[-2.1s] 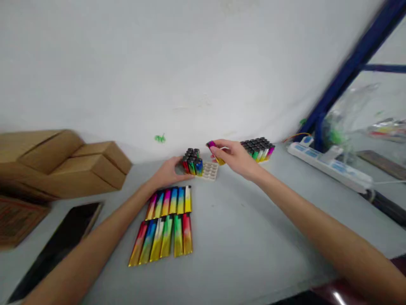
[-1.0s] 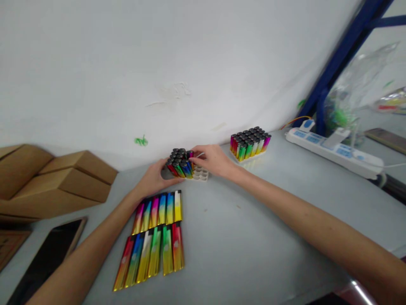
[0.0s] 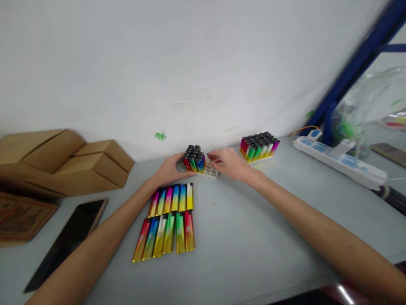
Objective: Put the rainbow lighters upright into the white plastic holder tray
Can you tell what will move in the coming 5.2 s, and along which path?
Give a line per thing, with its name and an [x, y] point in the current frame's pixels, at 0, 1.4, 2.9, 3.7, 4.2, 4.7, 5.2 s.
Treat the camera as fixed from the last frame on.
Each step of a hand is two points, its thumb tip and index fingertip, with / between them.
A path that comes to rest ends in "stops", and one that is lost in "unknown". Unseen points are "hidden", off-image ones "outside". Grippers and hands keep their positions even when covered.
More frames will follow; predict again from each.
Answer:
silver and gold lighter: [190, 197] [206, 179] [219, 156] [205, 156] [203, 161] hidden hidden
red and gold lighter: [189, 231] [189, 231] [189, 231] [189, 231] [189, 231] [189, 231] [207, 213]
right hand: [210, 163]/[207, 164] [195, 186]/[202, 190] [212, 154]/[209, 153] [206, 154]/[205, 154] [209, 162]/[205, 164] [197, 204]/[193, 199] [208, 227]/[204, 214]

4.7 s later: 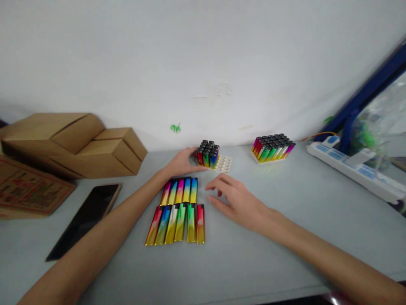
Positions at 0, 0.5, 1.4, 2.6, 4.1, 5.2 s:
red and gold lighter: [200, 224] [216, 207] [232, 183] [239, 180] [219, 150] [218, 151]
right hand: [209, 196]/[205, 191] [218, 220]/[214, 207] [223, 176]/[217, 161] [233, 171]/[240, 185] [217, 147]/[217, 143] [198, 197]/[189, 194]

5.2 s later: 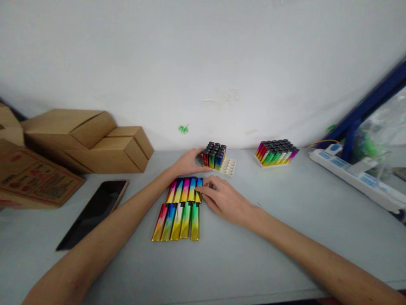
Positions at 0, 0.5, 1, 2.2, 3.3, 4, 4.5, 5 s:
blue and gold lighter: [199, 190] [219, 190] [225, 183] [239, 170] [224, 166] stops
green and gold lighter: [195, 222] [195, 222] [195, 222] [195, 222] [195, 222] [194, 222] [226, 209] [223, 190]
right hand: [203, 196]/[195, 192] [221, 194]/[216, 183] [221, 178]/[215, 187] [231, 170]/[229, 178] [224, 166]/[221, 163] [200, 229]/[192, 216] [226, 213]/[215, 195] [217, 194]/[212, 190]

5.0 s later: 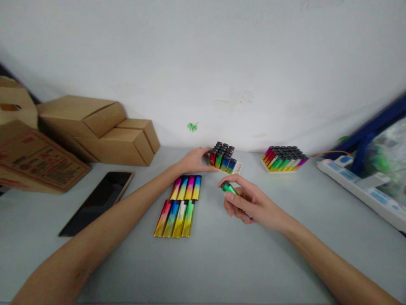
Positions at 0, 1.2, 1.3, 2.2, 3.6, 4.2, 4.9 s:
green and gold lighter: [232, 191] [249, 183] [255, 173] [238, 159] [238, 160] hidden hidden
blue and gold lighter: [196, 188] [196, 188] [196, 188] [196, 188] [196, 188] [197, 185] [236, 195]
magenta and gold lighter: [189, 188] [189, 188] [189, 188] [189, 188] [189, 188] [191, 184] [229, 193]
blue and gold lighter: [183, 188] [183, 188] [183, 188] [183, 188] [183, 188] [183, 184] [222, 195]
magenta and gold lighter: [176, 188] [176, 188] [176, 188] [176, 188] [176, 188] [176, 187] [215, 196]
blue and gold lighter: [171, 219] [171, 219] [171, 219] [171, 219] [171, 219] [170, 220] [224, 232]
red and gold lighter: [162, 219] [162, 219] [162, 219] [162, 219] [162, 219] [162, 220] [215, 231]
right hand: [226, 194]/[220, 190] [252, 165]/[234, 178] [257, 162]/[241, 168] [235, 156]/[237, 153] [234, 173]/[234, 173] [145, 231]/[161, 195] [207, 244]/[202, 204]

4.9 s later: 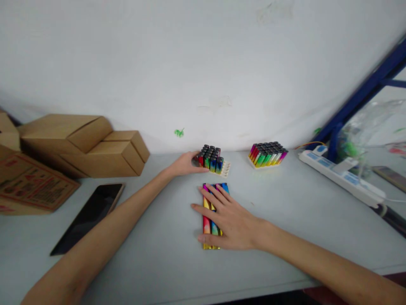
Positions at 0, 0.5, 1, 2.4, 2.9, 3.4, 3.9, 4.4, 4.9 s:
blue and gold lighter: [226, 194] [227, 197] [233, 191] [240, 180] [243, 181] [241, 173] [227, 154] [223, 159] [221, 161]
right hand: [200, 243]/[193, 206] [219, 184]/[216, 180] [233, 193]/[229, 181] [238, 169]/[244, 188] [239, 172]/[245, 187] [243, 159]/[230, 171] [227, 151]/[227, 150] [225, 156]/[223, 154] [224, 162]/[218, 161]

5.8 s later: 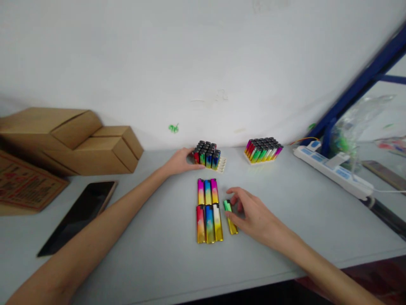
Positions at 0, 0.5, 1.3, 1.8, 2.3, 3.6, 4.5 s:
green and gold lighter: [230, 217] [235, 170] [240, 174] [240, 174] [239, 169] [219, 154] hidden
magenta and gold lighter: [214, 191] [214, 191] [214, 191] [214, 191] [214, 191] [214, 191] [221, 184]
right hand: [228, 213]/[225, 195] [232, 166]/[228, 166] [237, 169]/[241, 182] [237, 166]/[241, 181] [238, 156]/[229, 169] [219, 153]/[216, 151] [222, 187]/[218, 175]

